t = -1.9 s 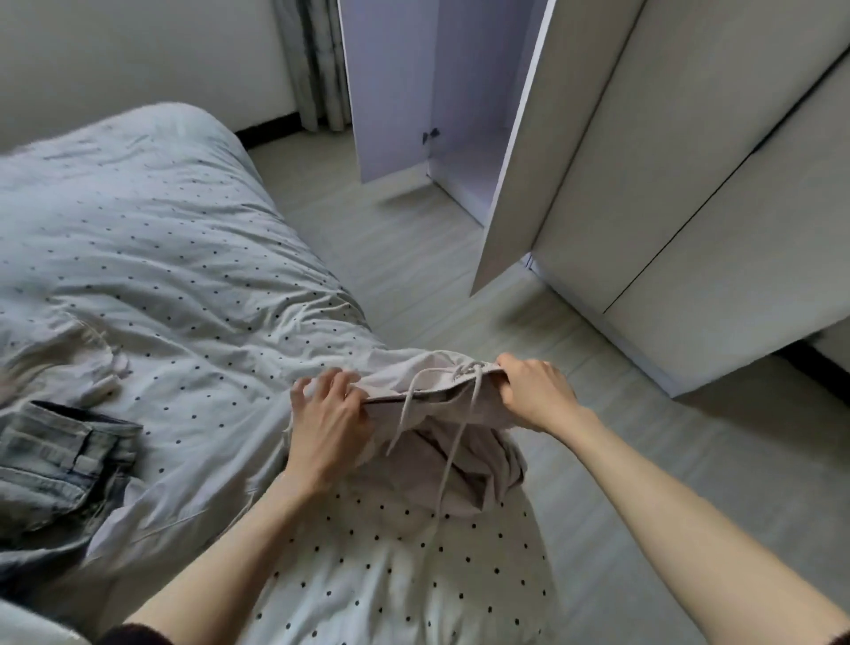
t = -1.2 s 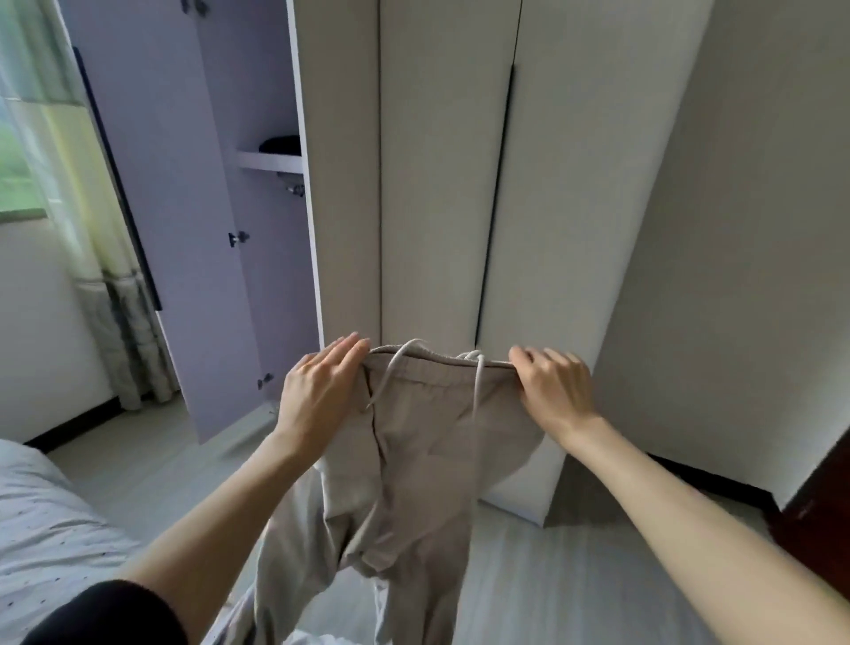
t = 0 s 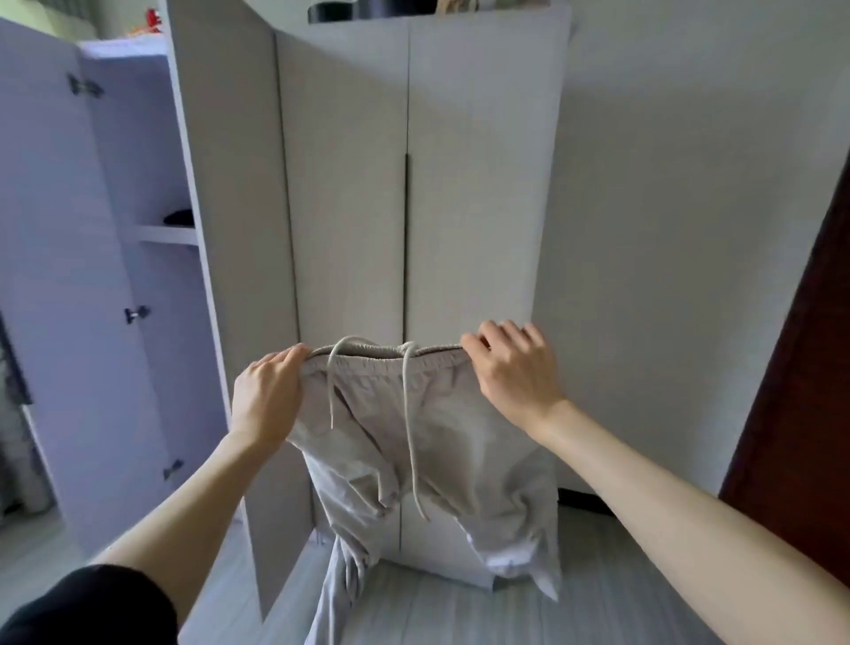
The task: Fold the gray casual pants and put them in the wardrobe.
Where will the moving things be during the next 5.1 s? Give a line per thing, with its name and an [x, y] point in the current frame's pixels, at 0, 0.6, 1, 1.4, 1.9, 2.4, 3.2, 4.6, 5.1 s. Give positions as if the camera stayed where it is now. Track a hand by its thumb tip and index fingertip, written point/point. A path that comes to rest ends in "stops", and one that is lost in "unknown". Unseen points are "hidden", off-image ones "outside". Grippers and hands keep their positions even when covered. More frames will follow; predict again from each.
gray drawstring pants: [418, 465] outside outside outside outside outside outside hidden hidden
left hand: [291, 378]/[306, 359] outside unknown
right hand: [494, 352]/[483, 352] outside unknown

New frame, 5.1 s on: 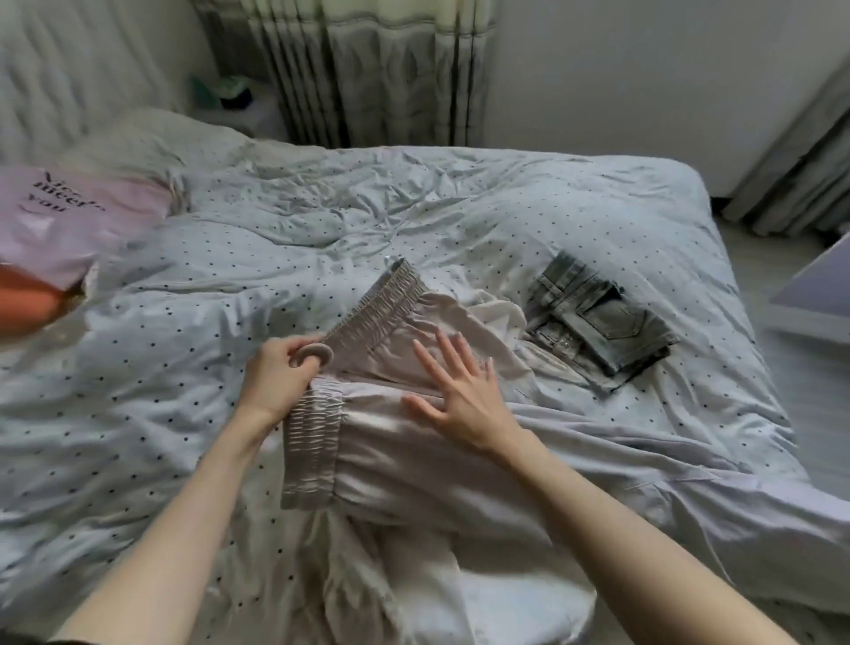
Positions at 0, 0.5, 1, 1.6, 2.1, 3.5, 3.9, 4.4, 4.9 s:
gray drawstring pants: [558, 459] [419, 437] [430, 448] [489, 497] [560, 557] [691, 586] [732, 613] [672, 611] [688, 588]
left hand: [321, 359]/[331, 346] [291, 452]/[280, 458] [244, 440]/[216, 416] [337, 578]/[384, 547] outside/[500, 569] outside outside [723, 618]/[724, 601] [648, 443]/[645, 433]
right hand: [401, 395]/[413, 333] [340, 485]/[354, 426] [408, 549]/[405, 478] [492, 588]/[487, 579] outside outside outside outside [786, 519]/[799, 527]

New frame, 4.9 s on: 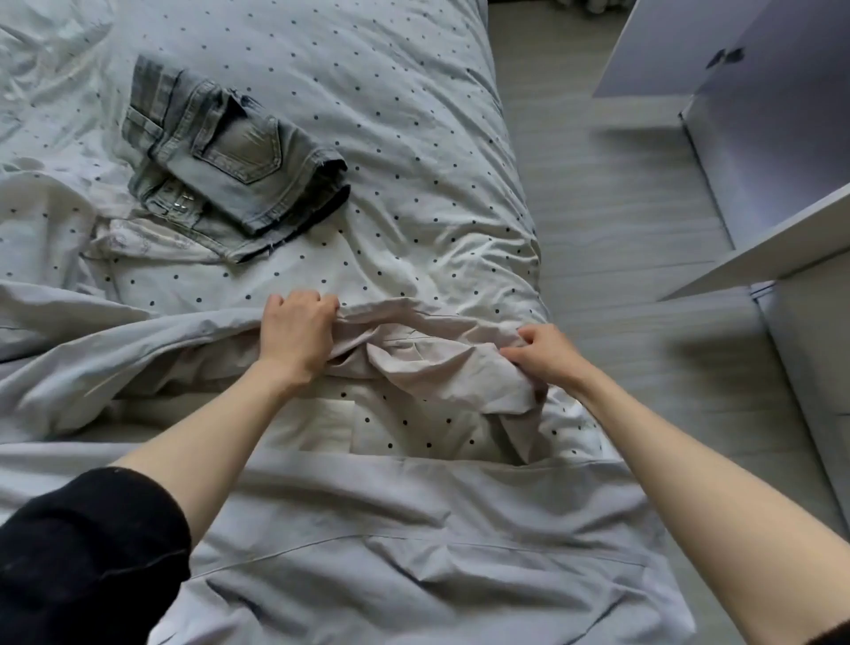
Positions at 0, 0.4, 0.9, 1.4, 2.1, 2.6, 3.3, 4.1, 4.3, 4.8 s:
gray drawstring pants: [319, 485] [304, 461] [282, 410] [297, 412] [231, 375] [234, 439] [171, 456] [272, 355] [279, 358] [210, 365]
left hand: [319, 310]/[329, 298] [341, 279]/[344, 269] [370, 411]/[387, 392] [294, 296]/[313, 292] [322, 291]/[329, 259] [384, 507]/[388, 459] outside/[261, 627] [198, 256]/[199, 254] [228, 275]/[213, 271] [64, 422]/[42, 366]
right hand: [495, 351]/[508, 356] [623, 226]/[611, 205] [545, 362]/[550, 355] [503, 274]/[489, 263] [469, 303]/[477, 264] [461, 539]/[457, 481] [553, 589]/[536, 552] [513, 244]/[509, 233] [446, 248]/[460, 213] [203, 340]/[191, 290]

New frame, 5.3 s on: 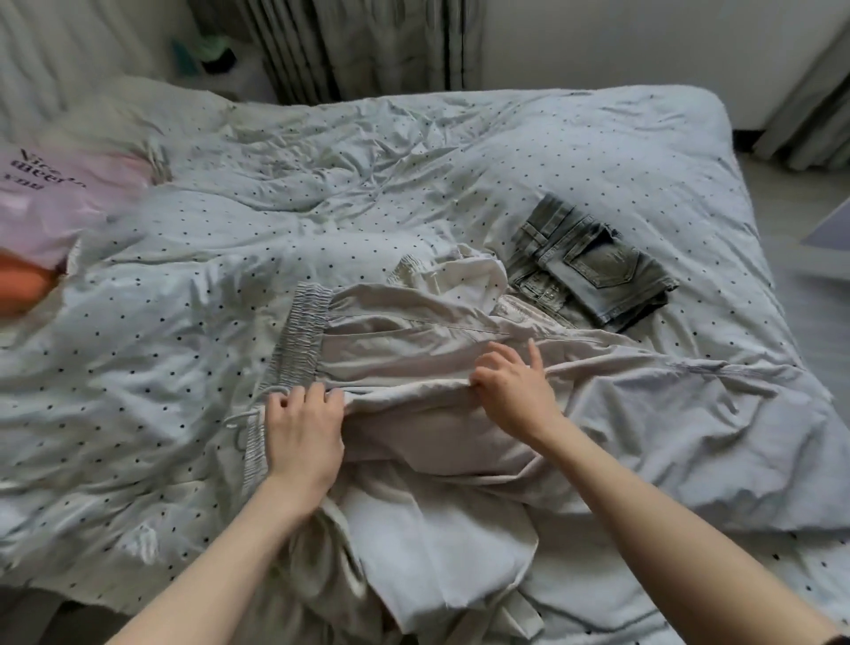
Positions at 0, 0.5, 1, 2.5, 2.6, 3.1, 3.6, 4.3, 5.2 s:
gray drawstring pants: [531, 412] [514, 393] [478, 388] [437, 366] [435, 366] [472, 368] [542, 390] [528, 403] [610, 421]
left hand: [311, 446]/[327, 424] [336, 279]/[335, 278] [297, 291]/[287, 291] [271, 359]/[277, 356] [265, 355]/[267, 350] [248, 287]/[245, 284] [376, 342]/[373, 321] [371, 371]/[372, 360] [466, 381]/[472, 376]
right hand: [475, 383]/[467, 379] [435, 327]/[448, 293] [393, 347]/[401, 320] [288, 343]/[287, 303] [285, 374]/[296, 334] [309, 299]/[305, 298] [444, 359]/[454, 327] [415, 384]/[407, 363] [520, 426]/[541, 379]

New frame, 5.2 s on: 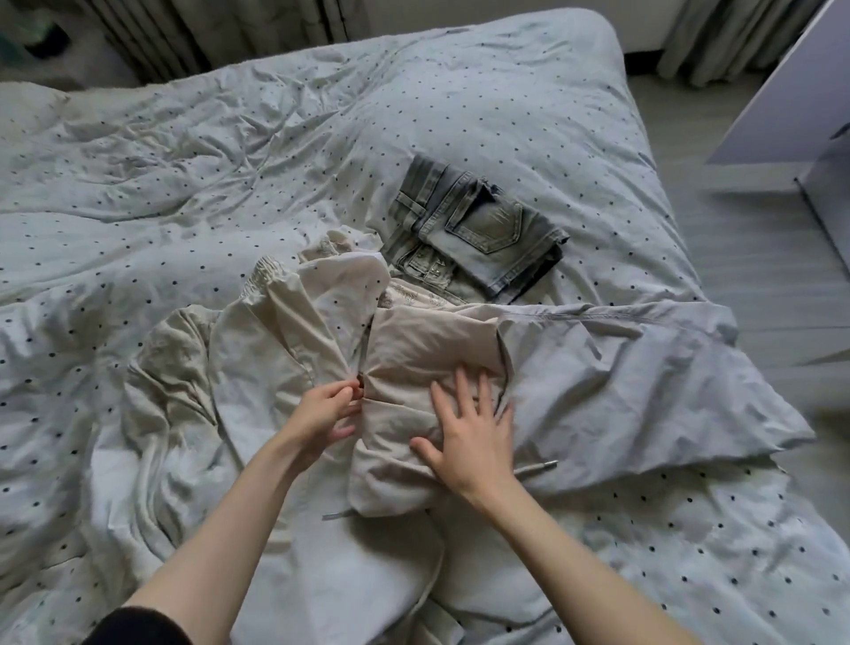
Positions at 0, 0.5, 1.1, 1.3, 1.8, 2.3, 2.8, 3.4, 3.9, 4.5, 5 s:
gray drawstring pants: [518, 399] [526, 398] [459, 422] [522, 417] [563, 394] [608, 382] [679, 378] [669, 380] [687, 460] outside hidden
left hand: [352, 393]/[363, 383] [393, 394]/[395, 386] [347, 396]/[340, 389] [444, 374]/[446, 382] [467, 390]/[433, 392] [587, 374]/[555, 348] [617, 429]/[661, 394] [635, 370]/[624, 372] [680, 501]/[661, 505] [810, 554]/outside outside
right hand: [414, 433]/[433, 374] [444, 431]/[455, 367] [409, 457]/[399, 401] [507, 425]/[494, 416] [531, 443]/[531, 386] [609, 391]/[588, 376] [711, 399]/[717, 363] [672, 434]/[668, 387] [726, 540]/[716, 478] outside unknown

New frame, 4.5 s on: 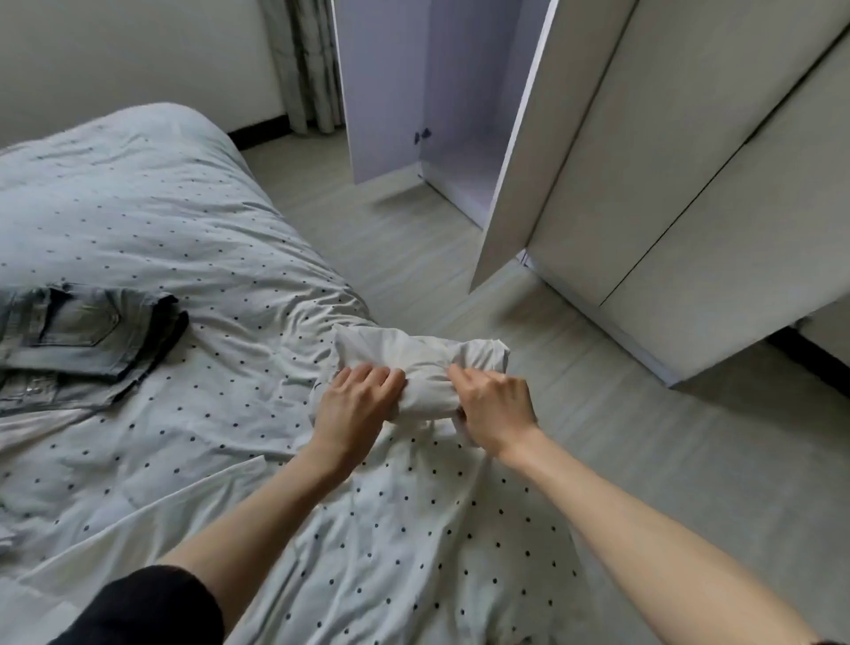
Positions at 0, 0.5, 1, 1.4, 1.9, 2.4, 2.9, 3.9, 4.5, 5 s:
gray drawstring pants: [422, 372] [749, 215] [640, 87] outside outside outside outside outside outside outside
left hand: [371, 417]/[384, 401] [692, 247]/[709, 234] [613, 99]/[617, 99] outside outside outside outside outside outside outside
right hand: [475, 415]/[461, 393] [821, 227]/[781, 231] [687, 99]/[672, 91] outside outside outside outside outside outside outside

